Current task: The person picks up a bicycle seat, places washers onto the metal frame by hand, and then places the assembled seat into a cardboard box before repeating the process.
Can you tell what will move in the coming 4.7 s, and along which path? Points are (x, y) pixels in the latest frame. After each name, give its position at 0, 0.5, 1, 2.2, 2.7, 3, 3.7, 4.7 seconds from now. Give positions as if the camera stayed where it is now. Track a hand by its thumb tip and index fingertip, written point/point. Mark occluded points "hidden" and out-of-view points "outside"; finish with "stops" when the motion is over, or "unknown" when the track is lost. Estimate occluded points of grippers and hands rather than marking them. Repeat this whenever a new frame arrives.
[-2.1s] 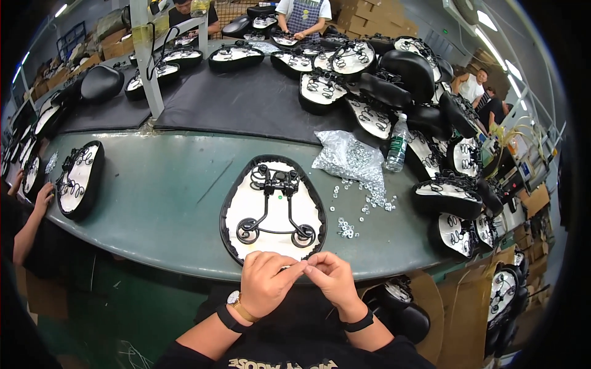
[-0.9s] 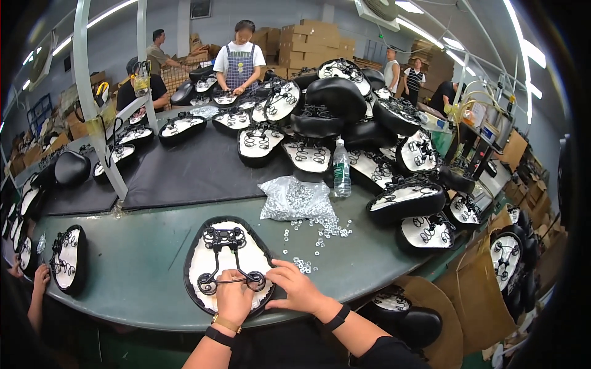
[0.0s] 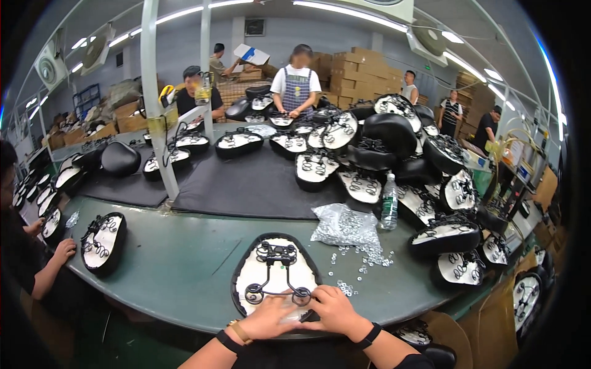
black bicycle seat with white underside and springs: (276, 278) (277, 279) (279, 278) (272, 279) (275, 280) (276, 280) (275, 279) (258, 272)
left hand: (297, 326)/(297, 306) (314, 332)/(301, 305) (314, 331)/(299, 301) (316, 332)/(299, 301) (311, 330)/(299, 298) (307, 327)/(300, 296) (300, 323)/(299, 299) (264, 325)/(267, 302)
right hand: (301, 322)/(304, 300) (297, 324)/(300, 303) (298, 324)/(302, 302) (298, 328)/(299, 304) (301, 326)/(302, 300) (304, 325)/(307, 301) (296, 324)/(301, 301) (264, 322)/(271, 306)

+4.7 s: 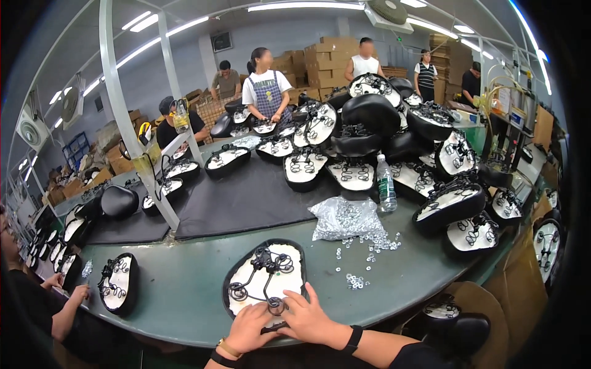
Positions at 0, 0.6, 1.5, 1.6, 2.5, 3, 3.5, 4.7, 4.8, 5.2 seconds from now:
black bicycle seat with white underside and springs: (265, 282) (265, 282) (266, 285) (265, 286) (268, 283) (272, 278) (268, 279) (283, 288) (282, 288) (309, 283)
left hand: (282, 333)/(281, 310) (287, 328)/(276, 307) (282, 332)/(268, 310) (280, 332)/(267, 309) (272, 333)/(257, 316) (271, 330)/(257, 314) (270, 328)/(259, 317) (302, 338)/(296, 319) (292, 338)/(286, 320) (329, 333)/(320, 326)
right hand: (281, 330)/(285, 313) (296, 317)/(288, 300) (282, 329)/(276, 311) (283, 331)/(275, 313) (350, 193)/(382, 146) (341, 267)/(333, 247) (340, 315)/(335, 306) (360, 298)/(360, 290) stops

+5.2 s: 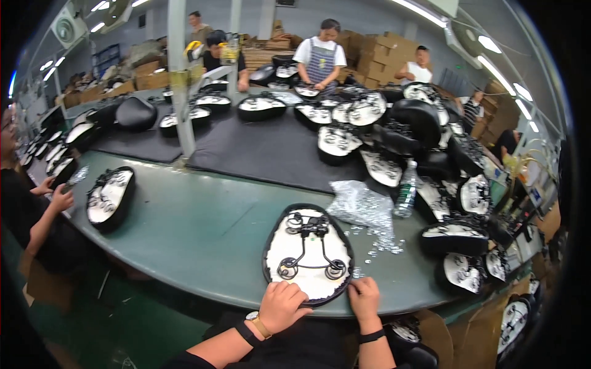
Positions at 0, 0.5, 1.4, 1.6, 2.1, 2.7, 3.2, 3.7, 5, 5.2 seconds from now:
black bicycle seat with white underside and springs: (308, 255) (311, 250) (310, 253) (311, 253) (307, 256) (309, 251) (306, 243) stops
small silver flanged nut: hidden (359, 276) (346, 280) (346, 281) (350, 282) (298, 270) hidden hidden hidden hidden
left hand: (310, 311)/(305, 302) (293, 297)/(291, 284) (286, 298)/(285, 288) (286, 298)/(285, 287) (285, 301)/(286, 283) (285, 300)/(286, 273) (289, 295)/(282, 274) (286, 296)/(284, 273) (289, 290)/(285, 265) (290, 294)/(287, 266)
right hand: (349, 286)/(350, 283) (359, 280)/(360, 278) (345, 282)/(346, 279) (345, 283)/(346, 280) (351, 283)/(351, 280) (294, 273)/(298, 273) (294, 266)/(292, 264) (295, 280)/(296, 272) (284, 287)/(292, 278) (283, 288)/(290, 278)

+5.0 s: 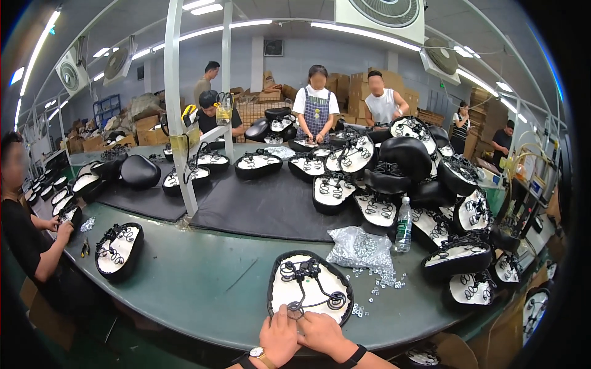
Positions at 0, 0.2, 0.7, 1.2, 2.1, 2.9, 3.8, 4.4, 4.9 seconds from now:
left hand: (298, 334)/(293, 312) (299, 338)/(294, 313) (301, 338)/(296, 313) (293, 336)/(290, 313) (283, 325)/(280, 327) (291, 334)/(291, 327) (286, 321)/(286, 315) (288, 318)/(286, 313) (291, 317)/(289, 311)
right hand: (293, 332)/(300, 323) (292, 333)/(298, 323) (294, 332)/(299, 321) (295, 334)/(301, 320) (294, 328)/(299, 331) (296, 329)/(297, 330) (302, 324)/(304, 320) stops

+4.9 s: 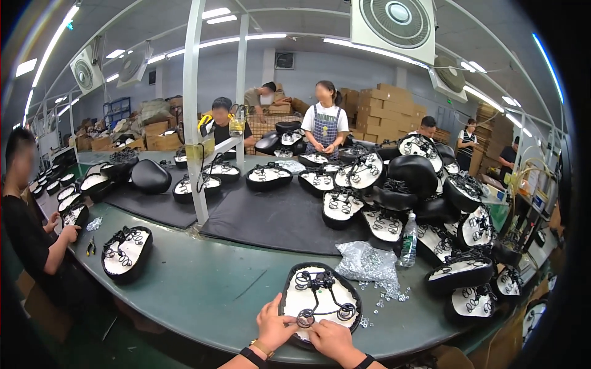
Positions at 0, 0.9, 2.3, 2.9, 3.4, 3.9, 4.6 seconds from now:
black bicycle seat with white underside and springs: (320, 303) (320, 303) (321, 297) (319, 304) (322, 303) (312, 316) (315, 309)
left hand: (297, 326)/(296, 321) (314, 354)/(297, 328) (320, 355)/(300, 316) (305, 352)/(300, 317) (273, 327)/(285, 317) (321, 361)/(316, 354) (303, 349)/(291, 341)
right hand: (310, 331)/(312, 330) (307, 332)/(310, 332) (310, 331)/(315, 332) (310, 333)/(314, 334) (312, 337)/(309, 332) (360, 334)/(362, 323) (357, 343)/(360, 343)

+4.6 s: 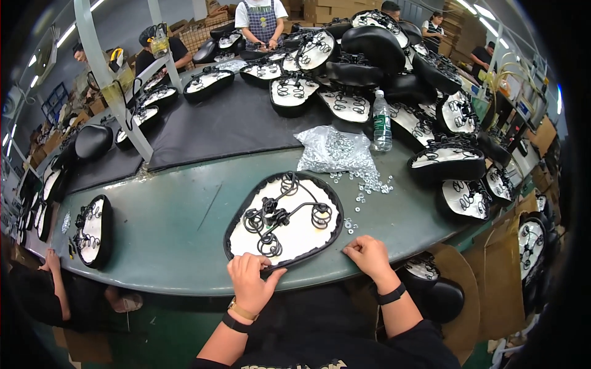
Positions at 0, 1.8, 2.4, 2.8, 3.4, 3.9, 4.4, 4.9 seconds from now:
left hand: (284, 272)/(268, 266) (287, 270)/(280, 251) (286, 273)/(275, 247) (287, 272)/(275, 249) (287, 271)/(276, 247) (286, 275)/(268, 249) (282, 271)/(274, 255) (286, 271)/(276, 248)
right hand: (345, 250)/(350, 250) (290, 270)/(292, 250) (283, 277)/(290, 250) (283, 278)/(289, 248) (285, 279)/(289, 249) (276, 277)/(281, 246) (276, 276)/(281, 245) (283, 274)/(285, 248)

